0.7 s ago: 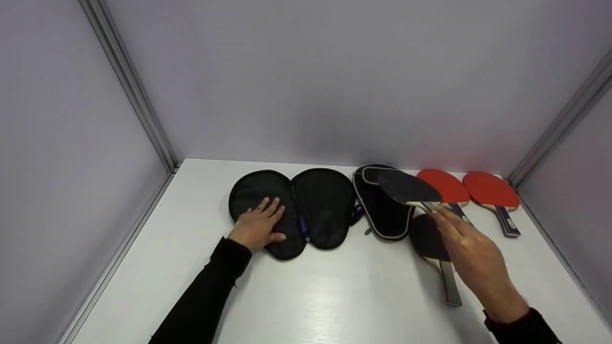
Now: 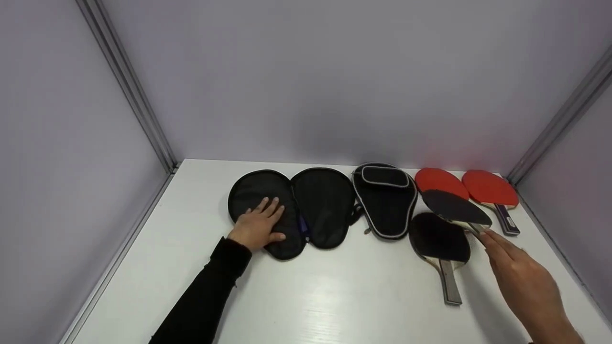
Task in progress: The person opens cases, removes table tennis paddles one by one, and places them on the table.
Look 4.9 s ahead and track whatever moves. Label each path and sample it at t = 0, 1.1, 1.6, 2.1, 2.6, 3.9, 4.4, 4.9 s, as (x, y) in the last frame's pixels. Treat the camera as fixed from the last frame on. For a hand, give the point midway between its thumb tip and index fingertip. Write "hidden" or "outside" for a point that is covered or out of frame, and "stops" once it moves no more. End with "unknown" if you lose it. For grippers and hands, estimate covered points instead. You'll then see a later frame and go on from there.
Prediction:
black table tennis paddle: (459, 212) (517, 251) (520, 260) (519, 265) stops
left hand: (286, 220) (286, 220) (286, 219) (286, 220) (287, 220) (279, 206) (257, 183) (242, 185)
right hand: (480, 239) (541, 274) (545, 293) unknown

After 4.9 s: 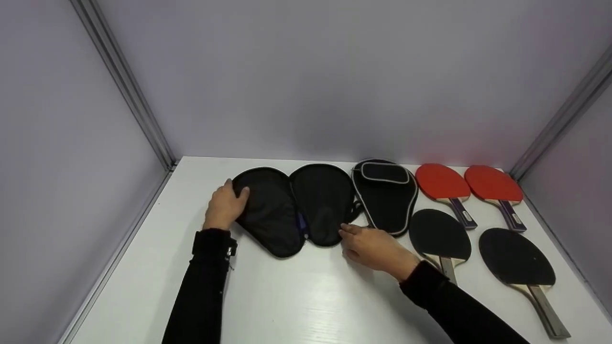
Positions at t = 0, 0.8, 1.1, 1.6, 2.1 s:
blue paddle case with black lining: (292, 206) (296, 203) (299, 201) (305, 198) hidden
left hand: (240, 182) (253, 161) (268, 166) (291, 184) unknown
right hand: (343, 238) (335, 244) (329, 246) (322, 245) unknown

